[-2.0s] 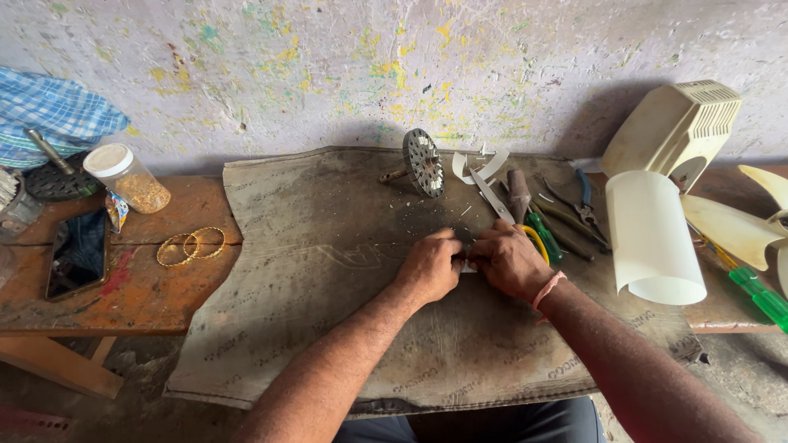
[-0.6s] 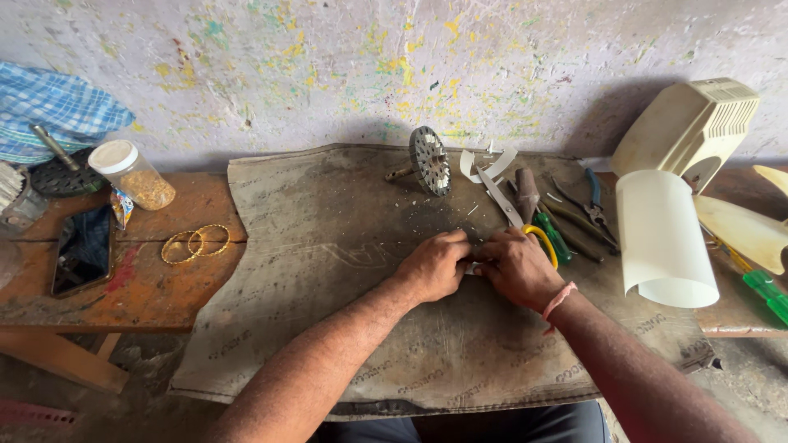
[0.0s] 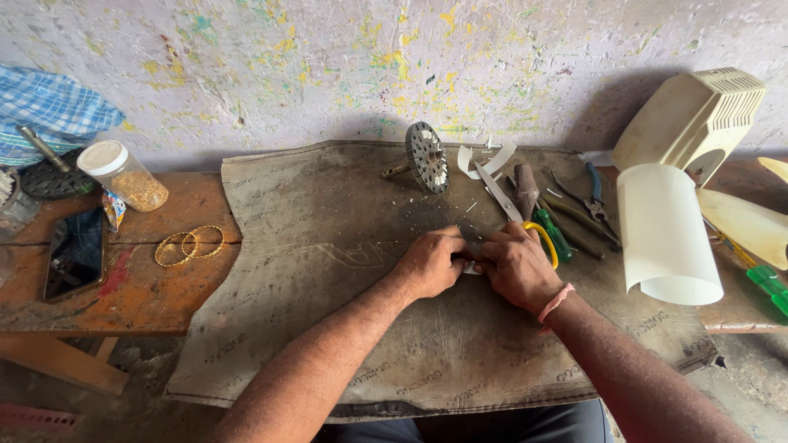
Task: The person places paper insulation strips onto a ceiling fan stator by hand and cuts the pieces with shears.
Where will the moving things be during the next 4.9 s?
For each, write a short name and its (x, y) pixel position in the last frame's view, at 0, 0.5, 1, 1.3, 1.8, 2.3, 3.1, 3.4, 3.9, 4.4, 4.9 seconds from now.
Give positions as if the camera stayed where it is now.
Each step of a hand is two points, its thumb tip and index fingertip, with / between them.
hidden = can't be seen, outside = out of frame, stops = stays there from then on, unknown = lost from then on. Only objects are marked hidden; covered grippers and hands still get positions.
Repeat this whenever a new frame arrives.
yellow-handled shears: (512, 213) (512, 213) (512, 213) (495, 213) (531, 219) (580, 305) (593, 301) (588, 290) (584, 296) (590, 307) (610, 326)
left hand: (464, 262)/(466, 257) (455, 264)/(461, 263) (456, 271)/(465, 264) (454, 272)/(463, 264) (464, 268)/(464, 265) (484, 268)/(465, 262) (462, 280)/(463, 267) (461, 280)/(461, 269) (481, 278)/(462, 267) (476, 272)/(466, 264) (478, 251)/(461, 246)
right hand: (478, 268)/(474, 260) (486, 271)/(478, 267) (493, 225)/(487, 224) (499, 206)/(499, 192) (518, 185)/(525, 176) (532, 256)/(527, 247) (498, 259)/(502, 256) (490, 264)/(501, 260) (490, 267)/(495, 263) (501, 252)/(509, 246) (516, 280)/(498, 251)

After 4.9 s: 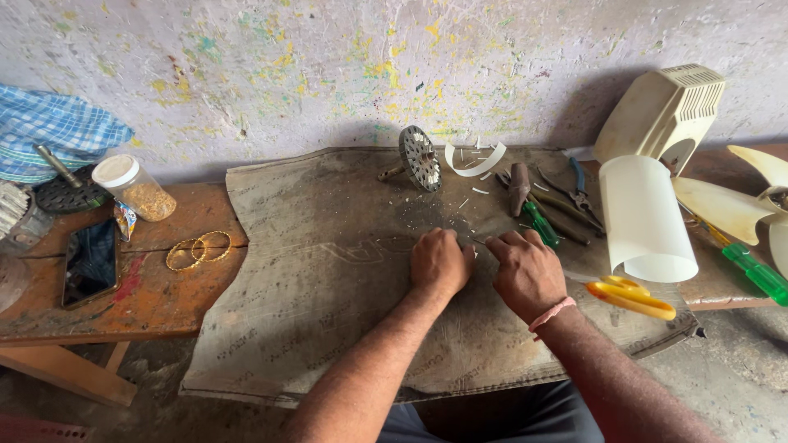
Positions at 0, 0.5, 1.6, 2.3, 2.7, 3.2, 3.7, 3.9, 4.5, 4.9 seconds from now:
yellow-handled shears: (579, 284) (561, 290) (567, 307) (559, 226) (553, 222) (548, 219) (544, 220) (544, 213) stops
small white insulation paper piece: (473, 252) (466, 255) (468, 257) (462, 257) (459, 248) (439, 234) (439, 234) (448, 240) (473, 258) (469, 258)
left hand: (469, 245)/(453, 241) (441, 260)/(468, 229) (439, 262)/(464, 246) (461, 259)/(465, 237) (464, 248)/(454, 246) (440, 229)/(435, 227) (439, 238)/(432, 239) (457, 250)/(449, 253) (470, 256)/(465, 249) (462, 255)/(456, 249)
right hand: (506, 268)/(487, 242) (488, 278)/(476, 251) (488, 292)/(476, 269) (505, 265)/(483, 248) (511, 265)/(496, 246) (512, 247)/(508, 233) (522, 235)/(536, 228) (523, 234)/(527, 221) (502, 252)/(504, 238) (476, 256)/(469, 245)

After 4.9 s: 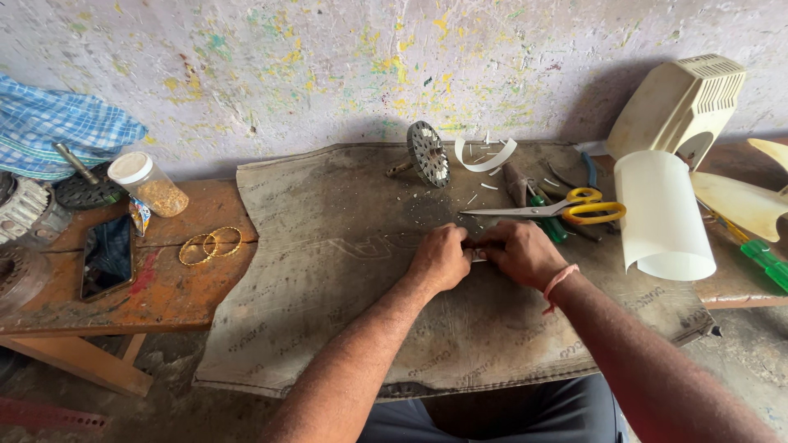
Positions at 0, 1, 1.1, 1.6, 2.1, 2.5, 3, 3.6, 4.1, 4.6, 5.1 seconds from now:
yellow-handled shears: (550, 210) (550, 210) (550, 210) (550, 210) (550, 210) (550, 210) (567, 175) (578, 280) (575, 268) (574, 267) (569, 286)
right hand: (484, 253)/(478, 241) (482, 256)/(479, 250) (483, 257)/(481, 251) (484, 257)/(483, 250) (498, 259)/(480, 252) (508, 226)/(497, 216) (508, 170)/(505, 152) (506, 245)/(513, 242) (489, 249)/(499, 248) (490, 243)/(494, 242) (511, 246)/(504, 233)

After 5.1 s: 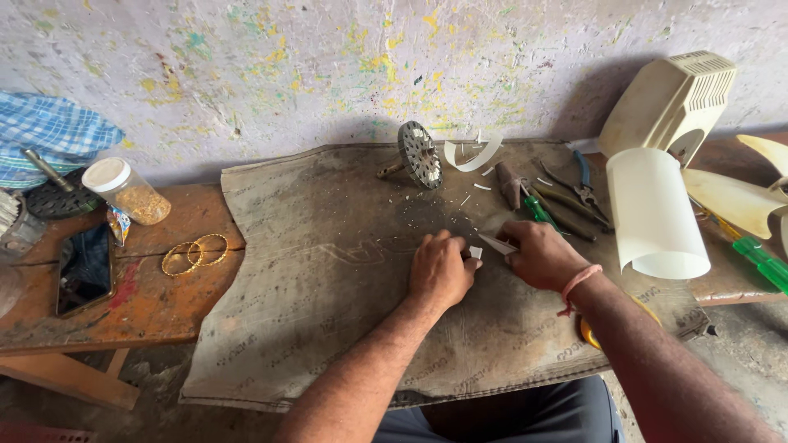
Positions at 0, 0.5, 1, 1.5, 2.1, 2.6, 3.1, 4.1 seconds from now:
yellow-handled shears: (566, 289) (574, 268) (570, 268) (575, 279) (584, 293) (574, 279) (574, 291) (535, 194)
left hand: (479, 261)/(464, 253) (452, 262)/(465, 224) (448, 266)/(462, 232) (447, 269)/(463, 238) (451, 273)/(464, 242) (446, 270)/(461, 239) (450, 264)/(461, 246) (469, 251)/(459, 249)
right hand: (507, 250)/(500, 237) (500, 268)/(479, 249) (499, 275)/(472, 252) (496, 282)/(477, 259) (511, 291)/(484, 261) (501, 278)/(471, 256) (504, 282)/(473, 262) (529, 237)/(519, 228)

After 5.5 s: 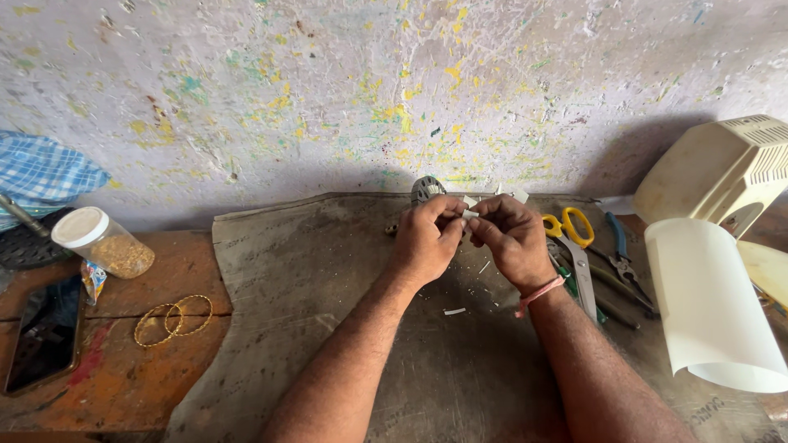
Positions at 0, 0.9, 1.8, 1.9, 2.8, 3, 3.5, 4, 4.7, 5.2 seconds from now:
small white insulation paper piece: (469, 215) (457, 215) (443, 208) (442, 209) (432, 207) (441, 212) (446, 210) (451, 217) (443, 218) (442, 223)
cream plastic fan housing: (719, 176) (719, 176) (770, 117) (744, 313) hidden hidden hidden hidden hidden hidden
left hand: (462, 221)/(462, 207) (451, 214)/(448, 214) (436, 211)/(436, 207) (437, 211)/(435, 209) (427, 211)/(424, 207) (435, 214)/(434, 212) (439, 213)/(439, 211) (443, 222)/(443, 218) (436, 220)/(436, 217) (438, 220)/(436, 222)
right hand: (476, 222)/(476, 217) (552, 151)/(605, 107) (749, 136)/(773, 123) (751, 156)/(771, 143) (681, 406)/(678, 384) (648, 420)/(642, 402) (475, 217)/(479, 201) (457, 224)/(458, 218) (447, 237)/(443, 215) (442, 235)/(445, 221)

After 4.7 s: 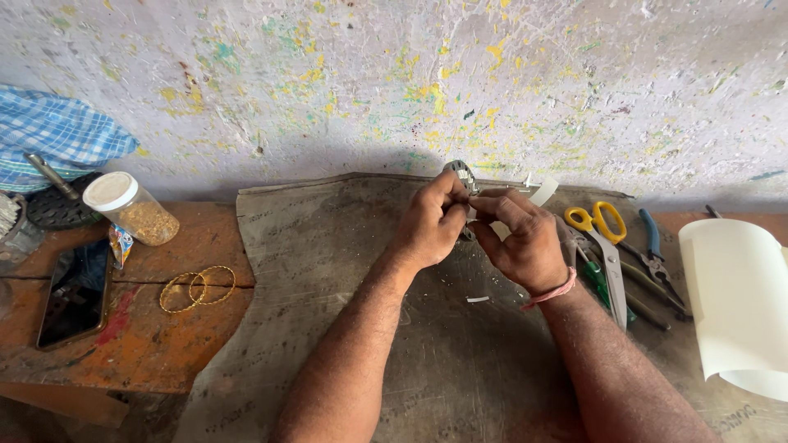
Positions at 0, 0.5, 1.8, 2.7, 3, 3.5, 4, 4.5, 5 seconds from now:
small white insulation paper piece: (472, 204) (470, 209) (485, 215) stops
round metal fan stator with shaft: (462, 191) (462, 191) (480, 210) stops
left hand: (462, 206)/(463, 203) (465, 206)/(463, 208) (474, 217)/(477, 178) (481, 233)/(486, 175) (482, 234)/(487, 174) (483, 234)/(487, 186) (480, 228)/(479, 171) stops
right hand: (475, 224)/(474, 200) (470, 222)/(475, 206) (494, 210)/(497, 199) (494, 214)/(496, 212) (491, 220)/(495, 216) (493, 222)/(494, 210) stops

